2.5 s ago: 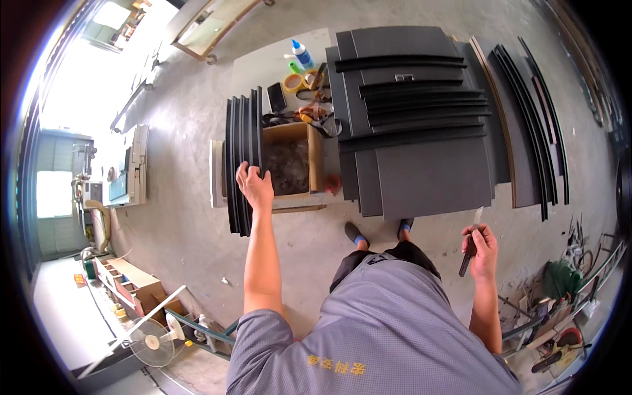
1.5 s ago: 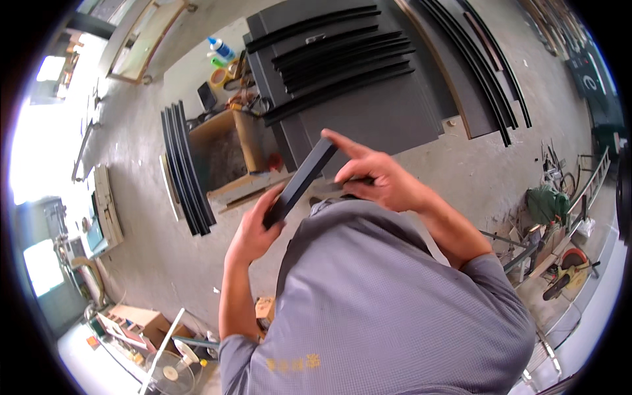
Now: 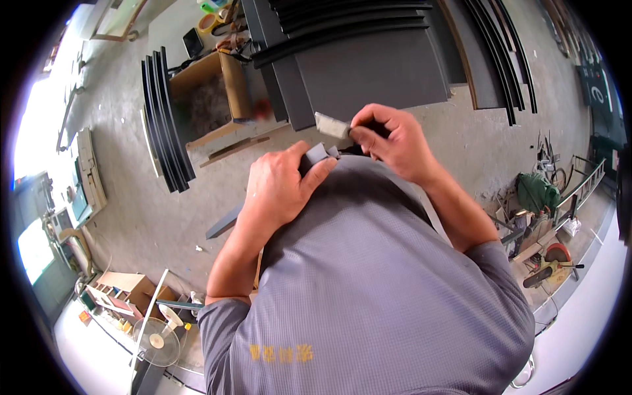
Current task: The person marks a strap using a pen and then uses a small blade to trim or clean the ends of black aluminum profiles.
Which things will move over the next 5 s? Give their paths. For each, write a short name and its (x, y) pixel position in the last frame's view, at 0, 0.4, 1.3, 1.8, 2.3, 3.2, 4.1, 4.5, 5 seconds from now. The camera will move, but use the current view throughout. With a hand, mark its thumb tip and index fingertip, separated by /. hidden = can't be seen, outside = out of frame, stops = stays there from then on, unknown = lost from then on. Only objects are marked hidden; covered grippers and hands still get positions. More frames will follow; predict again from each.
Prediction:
black aluminum profile: (312, 159) (313, 168) (308, 173) (315, 164) (313, 165) (308, 161) (313, 167) (313, 164) (321, 153)
flat metal blade with dark handle: (351, 132) (350, 153) (383, 152) (366, 144) (355, 152) (353, 126) (354, 144) (358, 142) (356, 132)
left hand: (332, 163)/(304, 164) (335, 163)/(306, 167) (335, 166)/(327, 171) (338, 169)/(329, 172) (330, 177)/(319, 179) (329, 170)/(311, 167) (335, 174)/(314, 160) (337, 173)/(314, 161) (337, 161)/(321, 140)
right hand: (351, 132)/(354, 134) (345, 148)/(351, 145) (359, 147)/(365, 145) (352, 139)/(356, 135) (341, 146)/(343, 146) (347, 128)/(350, 129) (339, 147)/(345, 142) (341, 149)/(347, 143) (355, 134)/(358, 131)

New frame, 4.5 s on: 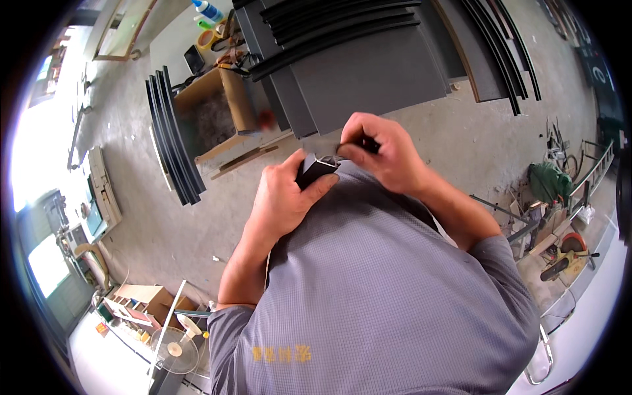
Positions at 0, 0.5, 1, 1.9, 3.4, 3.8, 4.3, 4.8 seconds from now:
black aluminum profile: (313, 171) (320, 160) (324, 173) (325, 177) (315, 169) (312, 165) (313, 169) (316, 170)
flat metal blade with dark handle: (354, 146) (352, 136) (355, 157) (367, 162) (348, 147) (349, 146) (352, 133) (347, 142)
left hand: (336, 177)/(315, 167) (335, 166)/(320, 146) (341, 175)/(326, 154) (343, 183)/(321, 158) stops
right hand: (337, 154)/(343, 148) (351, 138)/(354, 135) (353, 157)/(359, 153) (361, 166)/(366, 164) (345, 144)/(348, 143) (346, 148)/(348, 147) (347, 138)/(351, 139) (344, 147)/(343, 140)

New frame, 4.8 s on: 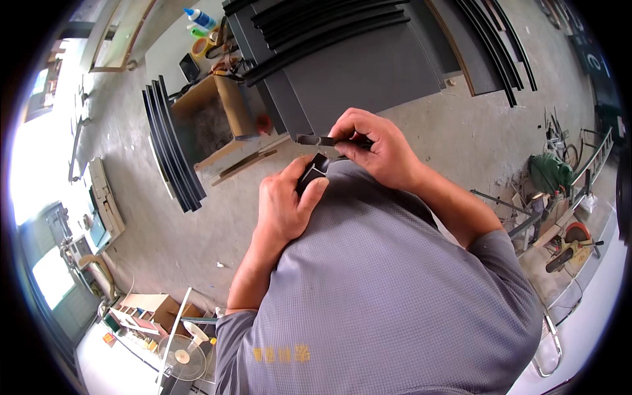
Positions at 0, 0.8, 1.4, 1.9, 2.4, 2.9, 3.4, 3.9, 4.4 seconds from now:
flat metal blade with dark handle: (341, 142) (356, 151) (355, 156) (357, 156) (356, 157) (351, 161) (362, 144) (347, 152) (343, 148)
left hand: (326, 181)/(312, 160) (331, 178)/(309, 160) (336, 180)/(306, 160) (332, 177)/(302, 164) (332, 173)/(299, 168) (334, 171)/(309, 166) (339, 175)/(314, 167) (343, 176)/(314, 171) (343, 177)/(318, 166)
right hand: (338, 147)/(336, 140) (346, 156)/(341, 150) (344, 159)/(338, 153) (355, 162)/(350, 154) (350, 161)/(346, 155) (351, 162)/(345, 157) (356, 149)/(347, 146) (338, 154)/(333, 147) (337, 149)/(334, 144)

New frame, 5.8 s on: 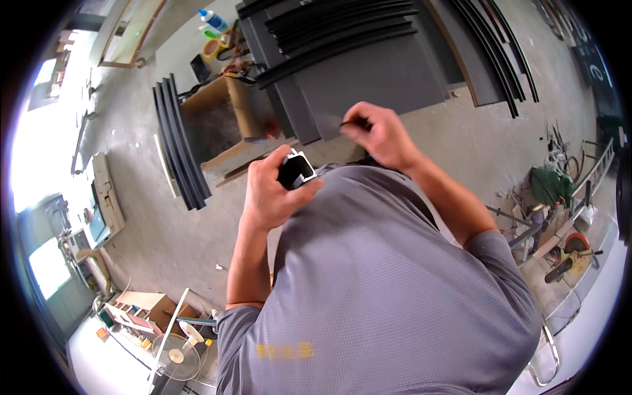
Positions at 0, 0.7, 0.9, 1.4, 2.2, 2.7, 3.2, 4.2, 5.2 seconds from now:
black aluminum profile: (294, 171) (181, 201) (208, 174) (256, 145) (327, 160) (330, 159) (330, 163) (325, 160) (329, 150)
flat metal blade with dark handle: (354, 123) (354, 147) (351, 160) (393, 123) (383, 126) (384, 144) (379, 125) (368, 129) (378, 132)
left hand: (319, 184)/(297, 171) (91, 274)/(95, 219) (92, 267)/(96, 242) (157, 211)/(138, 181) (336, 169)/(317, 152) (339, 172)/(322, 156) (340, 177)/(322, 156) (335, 170)/(321, 153) (322, 153)/(322, 159)
right hand: (346, 133)/(349, 131) (357, 151)/(363, 145) (354, 160)/(360, 154) (391, 123)/(395, 125) (370, 131)/(372, 131) (371, 146)/(372, 143) (368, 130)/(366, 126) (366, 136)/(366, 131) (361, 136)/(365, 134)

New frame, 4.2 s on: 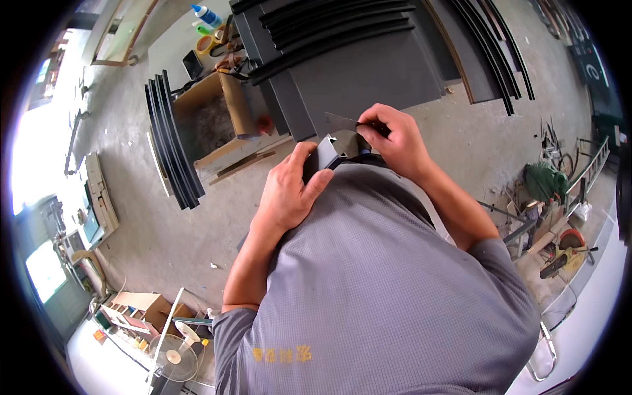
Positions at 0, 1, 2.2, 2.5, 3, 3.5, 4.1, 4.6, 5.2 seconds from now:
black aluminum profile: (320, 158) (324, 147) (312, 160) (317, 157) (314, 157) (316, 167) (310, 170) (314, 171) (312, 165)
flat metal blade with dark handle: (363, 125) (374, 129) (344, 141) (345, 129) (355, 132) (339, 145) (333, 139) (332, 141) (340, 141)
left hand: (330, 168)/(316, 150) (317, 151)/(316, 157) (326, 164)/(313, 164) (328, 167)/(313, 167) (326, 164)/(312, 151) (333, 167)/(315, 143) (302, 153)/(314, 165) (312, 159)/(310, 167) (333, 179)/(322, 171)
right hand: (361, 133)/(362, 128) (357, 133)/(361, 130) (345, 140)/(346, 133) (344, 139)/(346, 132) (347, 136)/(351, 135) (344, 140)/(348, 139) (335, 142)/(345, 141) (334, 152)/(342, 150) (335, 147)/(328, 143)

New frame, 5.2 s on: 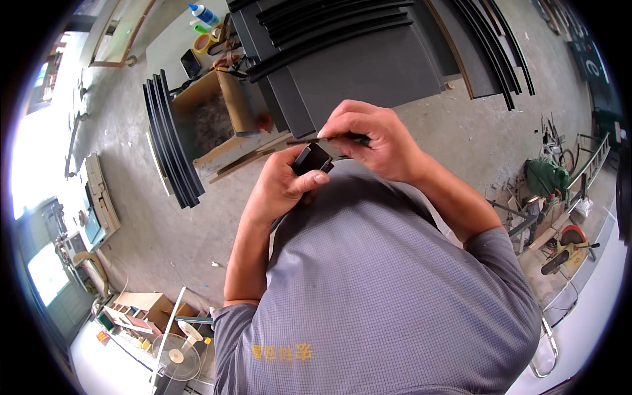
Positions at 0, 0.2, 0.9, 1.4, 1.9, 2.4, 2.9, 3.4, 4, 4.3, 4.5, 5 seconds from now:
black aluminum profile: (310, 162) (313, 164) (318, 167) (321, 167) (322, 163) (320, 164) (321, 164) (319, 162) (319, 162) (319, 165) stops
flat metal blade with dark handle: (338, 137) (358, 131) (365, 101) (383, 138) (383, 120) (391, 126) (390, 129) (364, 130) (374, 143) (371, 150) (370, 151) (371, 175)
left hand: (332, 175)/(321, 168) (335, 180)/(321, 170) (340, 182)/(323, 174) (339, 171)/(311, 166) (336, 173)/(308, 168) (331, 175)/(306, 165) (334, 174)/(307, 166) (337, 169)/(307, 167) (341, 168)/(308, 169) (341, 169)/(308, 168) (341, 171)/(308, 171) (342, 174)/(309, 174)
right hand: (333, 143)/(326, 139) (342, 149)/(332, 147) (353, 141)/(344, 140) (374, 157)/(363, 152) (370, 146)/(360, 141) (370, 157)/(360, 150) (373, 151)/(363, 144) (361, 140)/(351, 133) (375, 151)/(364, 144) (373, 156)/(364, 152) (373, 158)/(362, 154) (378, 176)/(371, 174)

